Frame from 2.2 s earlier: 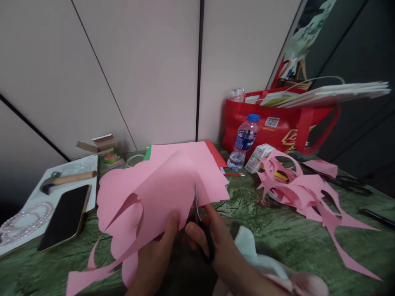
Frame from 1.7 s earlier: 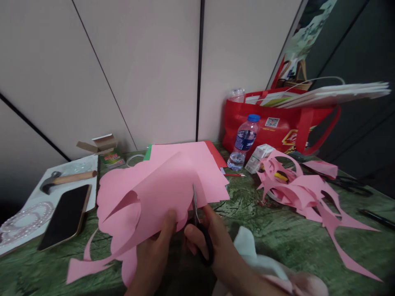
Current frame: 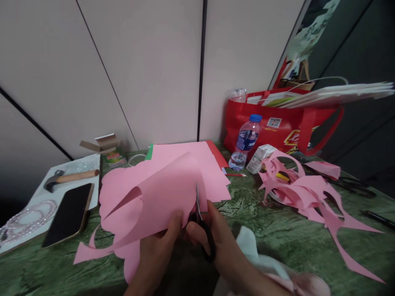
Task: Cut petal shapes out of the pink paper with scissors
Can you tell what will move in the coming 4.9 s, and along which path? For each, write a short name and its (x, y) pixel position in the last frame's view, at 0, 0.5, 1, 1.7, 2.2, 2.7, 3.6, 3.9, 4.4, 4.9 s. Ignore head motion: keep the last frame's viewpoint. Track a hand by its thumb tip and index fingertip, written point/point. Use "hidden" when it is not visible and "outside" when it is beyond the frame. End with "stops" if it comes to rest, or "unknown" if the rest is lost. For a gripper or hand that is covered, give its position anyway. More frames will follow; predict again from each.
left hand: (177, 209)/(177, 212) (177, 209)/(174, 213) (177, 210)/(168, 210) (174, 209)/(166, 203) (179, 207)/(177, 215) (184, 209)/(180, 206) (181, 208)/(178, 209) (182, 209)/(180, 210) (182, 212)/(180, 216) (179, 210)/(176, 213)
right hand: (181, 229)/(191, 211) (183, 226)/(189, 210) (191, 217)/(189, 211) (186, 220)/(188, 212) (184, 225)/(185, 212) (183, 229)/(190, 206) stops

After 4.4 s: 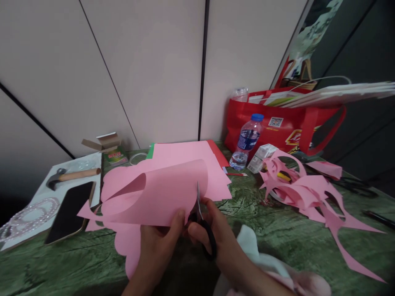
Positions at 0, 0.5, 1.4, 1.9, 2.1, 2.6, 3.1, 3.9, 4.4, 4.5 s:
left hand: (184, 210)/(182, 215) (181, 208)/(178, 212) (178, 208)/(174, 220) (175, 208)/(171, 215) (180, 207)/(179, 214) (181, 209)/(179, 209) (184, 210)/(180, 209) stops
right hand: (183, 230)/(193, 204) (182, 229)/(193, 205) (185, 224)/(190, 206) (184, 227)/(188, 207) (181, 231)/(185, 210) (182, 237)/(187, 204) (185, 238)/(190, 204) (181, 240)/(189, 206) (179, 244)/(190, 207) (180, 244)/(191, 208)

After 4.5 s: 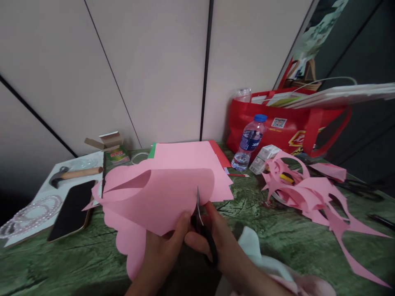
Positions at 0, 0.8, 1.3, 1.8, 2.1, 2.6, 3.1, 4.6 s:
left hand: (186, 210)/(181, 208) (185, 210)/(182, 207) (184, 209)/(181, 207) (183, 208)/(180, 205) (182, 208)/(180, 207) (178, 205)/(176, 213) (180, 209)/(174, 209) (178, 210)/(174, 212)
right hand: (182, 243)/(193, 207) (185, 239)/(192, 207) (182, 235)/(191, 208) (182, 233)/(190, 206) (184, 230)/(189, 205) (180, 236)/(185, 209) (181, 244)/(190, 200) (181, 241)/(189, 202)

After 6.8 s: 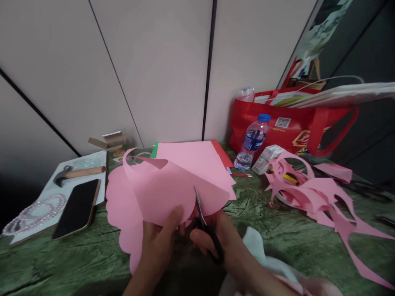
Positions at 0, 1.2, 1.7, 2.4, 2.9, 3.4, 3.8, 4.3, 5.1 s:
pink paper sheet with curved cutouts: (176, 191) (178, 189) (184, 191) (184, 192) (183, 191) (183, 190) (184, 190) (184, 189) (185, 187)
left hand: (182, 208)/(178, 218) (179, 202)/(172, 197) (186, 204)/(183, 201) (186, 204)/(181, 201) (184, 205)/(180, 204) (183, 203)/(179, 199) stops

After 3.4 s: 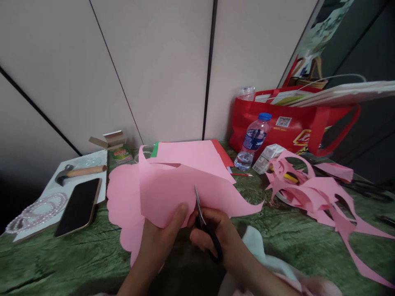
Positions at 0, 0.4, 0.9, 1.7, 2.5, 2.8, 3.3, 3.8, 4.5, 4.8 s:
pink paper sheet with curved cutouts: (182, 189) (183, 189) (183, 188) (184, 186) (184, 185) (184, 184) (183, 184) (186, 182) stops
left hand: (182, 202)/(179, 198) (184, 203)/(179, 198) (184, 203)/(179, 198) (182, 202)/(179, 198) (183, 202)/(183, 203) (182, 200)/(183, 204) (187, 202)/(180, 235) (188, 205)/(181, 197) (188, 206)/(183, 218) (188, 206)/(184, 216)
right hand: (185, 237)/(192, 232) (186, 237)/(191, 227) (187, 239)/(192, 222) (187, 235)/(193, 222) (185, 237)/(191, 225) (184, 238)/(191, 226) (183, 243)/(189, 226) (187, 242)/(192, 224) stops

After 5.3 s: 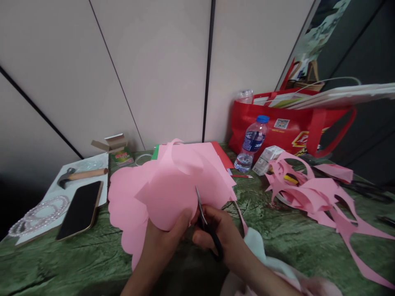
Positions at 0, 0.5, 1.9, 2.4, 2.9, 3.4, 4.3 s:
left hand: (187, 209)/(185, 216) (189, 211)/(185, 208) (187, 209)/(184, 210) (187, 208)/(179, 239) (184, 207)/(177, 240) (183, 205)/(179, 236) (190, 208)/(187, 213)
right hand: (187, 243)/(193, 228) (188, 246)/(196, 225) (190, 239)/(195, 225) (187, 235)/(195, 227) (187, 234)/(194, 226) (187, 236)/(194, 228) (189, 247)/(192, 224)

